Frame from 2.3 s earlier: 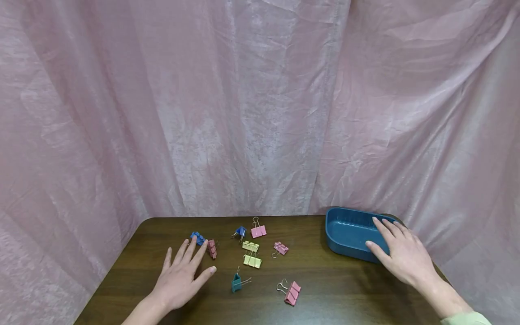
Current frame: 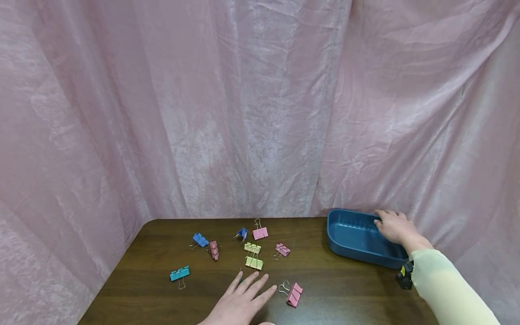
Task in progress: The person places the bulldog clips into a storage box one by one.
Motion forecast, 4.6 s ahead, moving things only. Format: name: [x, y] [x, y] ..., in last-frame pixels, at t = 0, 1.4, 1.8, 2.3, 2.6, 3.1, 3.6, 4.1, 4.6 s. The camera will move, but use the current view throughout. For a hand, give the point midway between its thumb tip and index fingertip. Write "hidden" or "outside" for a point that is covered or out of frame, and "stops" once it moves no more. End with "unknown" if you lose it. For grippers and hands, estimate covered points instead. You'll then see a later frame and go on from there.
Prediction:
blue plastic storage box: [369, 237] [368, 240] [366, 245] [361, 249] [360, 254] [353, 257] [349, 259] stops
left hand: [272, 303] [275, 303] [275, 302] [273, 301] [273, 301] [273, 300] [271, 299] [259, 280] [239, 252]
right hand: [372, 216] [371, 220] [371, 224] [371, 229] [370, 232] [369, 246] [364, 242] stops

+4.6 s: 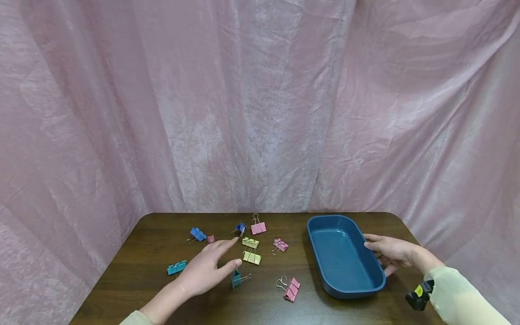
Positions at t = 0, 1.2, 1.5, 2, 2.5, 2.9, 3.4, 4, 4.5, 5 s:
left hand: [238, 248] [234, 257] [234, 258] [234, 262] [234, 273] [233, 277] [232, 279] [231, 279] [229, 275] [233, 271]

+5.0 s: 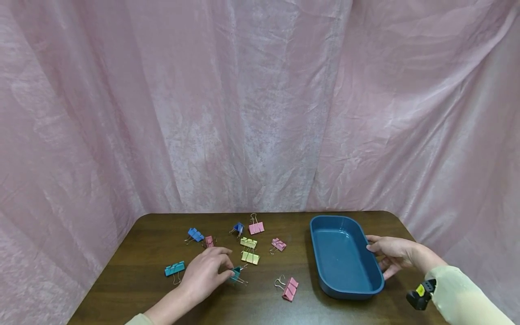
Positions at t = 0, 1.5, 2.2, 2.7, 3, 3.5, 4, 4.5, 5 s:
teal binder clip: [236, 274] [278, 249] [298, 248] [310, 249] [313, 248] [322, 246] [327, 248] [334, 251] [338, 256]
left hand: [231, 271] [272, 248] [292, 246] [303, 244] [308, 243] [317, 242] [320, 244] [328, 247] [332, 251]

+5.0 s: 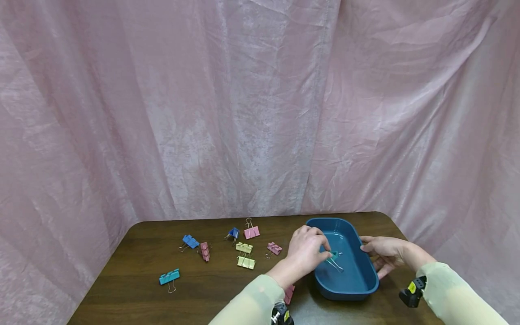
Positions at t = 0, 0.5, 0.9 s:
teal binder clip: [333, 257] [336, 261] [337, 268]

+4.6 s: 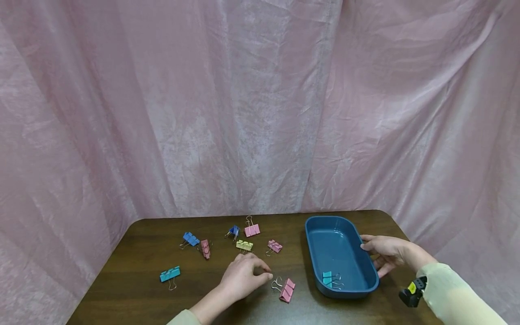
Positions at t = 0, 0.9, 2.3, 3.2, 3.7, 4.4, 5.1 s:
large pink binder clip: [288, 290] [288, 290] [287, 292] [286, 295] [284, 291] [281, 272] [284, 262]
left hand: [269, 274] [274, 281] [276, 284] [275, 284] [274, 279] [270, 263] [274, 251]

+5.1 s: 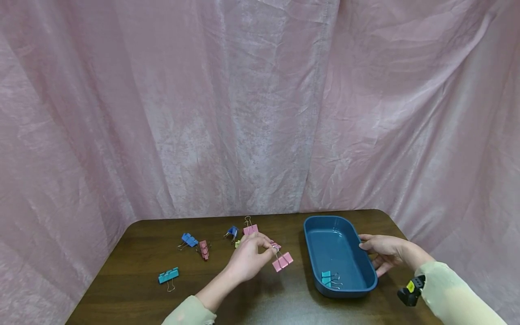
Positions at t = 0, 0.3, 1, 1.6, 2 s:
large pink binder clip: [283, 262] [284, 256] [297, 246] [306, 242] [312, 241]
left hand: [272, 251] [274, 246] [286, 235] [296, 231] [302, 232]

